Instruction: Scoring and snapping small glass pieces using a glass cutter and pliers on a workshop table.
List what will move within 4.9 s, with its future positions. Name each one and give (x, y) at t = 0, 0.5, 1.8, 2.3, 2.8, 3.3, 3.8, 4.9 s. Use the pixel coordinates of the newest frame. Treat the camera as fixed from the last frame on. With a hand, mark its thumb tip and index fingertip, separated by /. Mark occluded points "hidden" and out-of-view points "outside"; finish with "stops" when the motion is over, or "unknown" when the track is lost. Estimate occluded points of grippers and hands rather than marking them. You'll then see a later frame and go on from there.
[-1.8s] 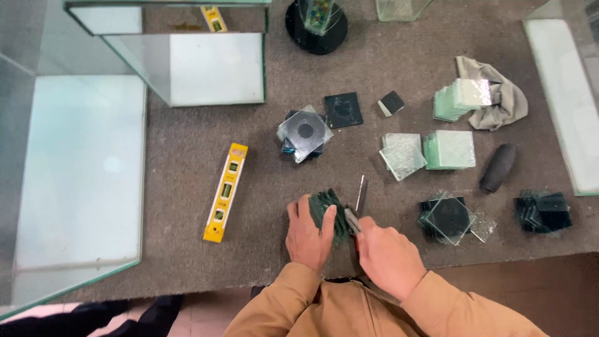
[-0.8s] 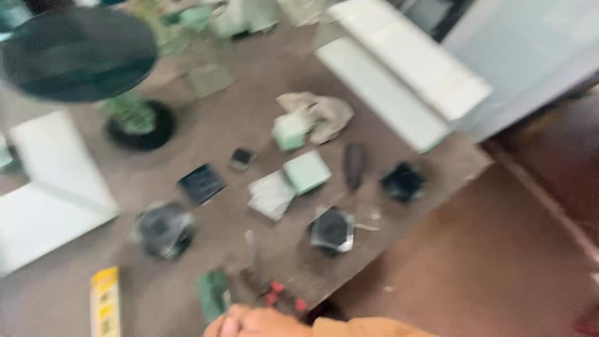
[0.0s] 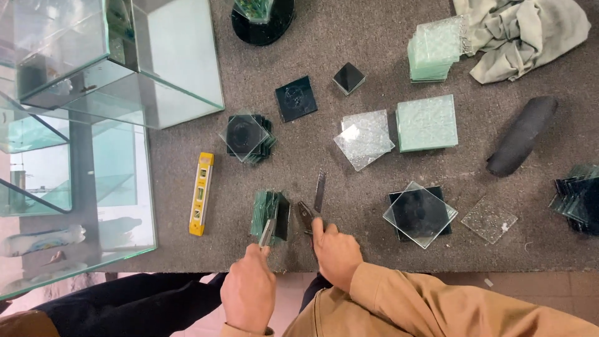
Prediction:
silver utility knife: (267, 236) (257, 236) (264, 243) (263, 248) (265, 249) (266, 239) (257, 236) (263, 231)
red and black handled pliers: (310, 221) (316, 234) (285, 236) (288, 231) (287, 218) (286, 211) (304, 209) (293, 216)
left hand: (265, 250)/(261, 267) (256, 250)/(244, 260) (267, 255)/(259, 266) (263, 256)/(256, 266) (264, 252)/(256, 265) (266, 248)/(259, 260) (256, 247)/(244, 255) (257, 242)/(250, 258)
right hand: (323, 254)/(319, 227) (334, 250)/(329, 230) (297, 254)/(310, 246) (300, 245)/(316, 244) (299, 234)/(313, 231) (302, 232)/(317, 230) (312, 227)/(331, 229) (305, 225)/(320, 223)

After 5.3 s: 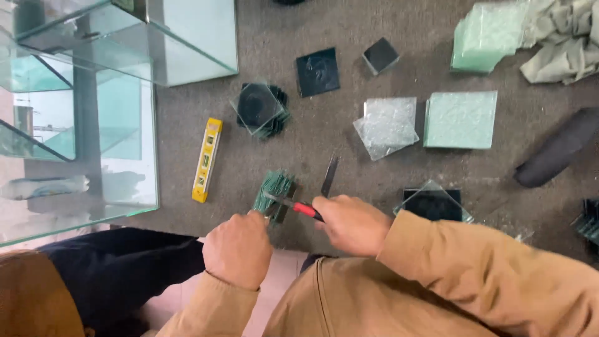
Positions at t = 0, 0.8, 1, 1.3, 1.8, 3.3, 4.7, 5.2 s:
silver utility knife: (268, 216) (263, 239) (258, 239) (265, 229) (248, 228) (243, 253) (272, 240) (274, 239)
red and black handled pliers: (300, 208) (305, 202) (299, 208) (301, 206) (341, 206) (341, 213) stops
left hand: (262, 225)/(254, 240) (261, 240)/(250, 252) (260, 241)/(250, 255) (260, 238)/(251, 251) (241, 243)/(232, 256) (236, 266)/(234, 274) (247, 199)/(243, 180) (234, 233)/(234, 225)
right hand: (316, 217)/(328, 218) (315, 224)/(330, 224) (312, 225)/(328, 227) (316, 231)/(327, 230) (342, 235)/(353, 224) (241, 268)/(249, 266) (267, 248)/(286, 257) (268, 247)/(286, 260)

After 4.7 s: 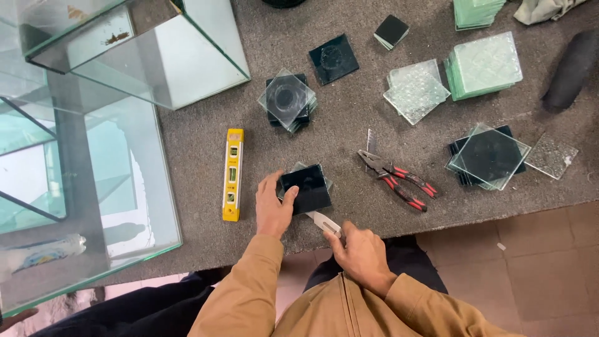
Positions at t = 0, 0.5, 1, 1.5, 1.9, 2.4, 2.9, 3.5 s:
stack of glued green and black glass squares: (306, 189) (305, 184) (305, 184) (303, 172) (297, 178) (304, 179) (307, 177) (321, 173)
silver utility knife: (328, 226) (331, 222) (301, 233) (285, 217) (282, 219) (271, 212) (275, 211) (301, 196)
left hand: (293, 188)/(281, 172) (293, 223)/(286, 219) (304, 236)/(316, 238) (289, 225)/(292, 240) (282, 224)/(289, 239) (272, 218)/(275, 238) (276, 221)/(279, 241) (303, 210)/(291, 223)
right hand: (327, 234)/(347, 240) (329, 231)/(350, 241) (323, 220)/(325, 195) (304, 208)/(318, 159) (304, 210)/(305, 150) (316, 205)/(315, 164) (310, 208)/(317, 167) (338, 207)/(344, 173)

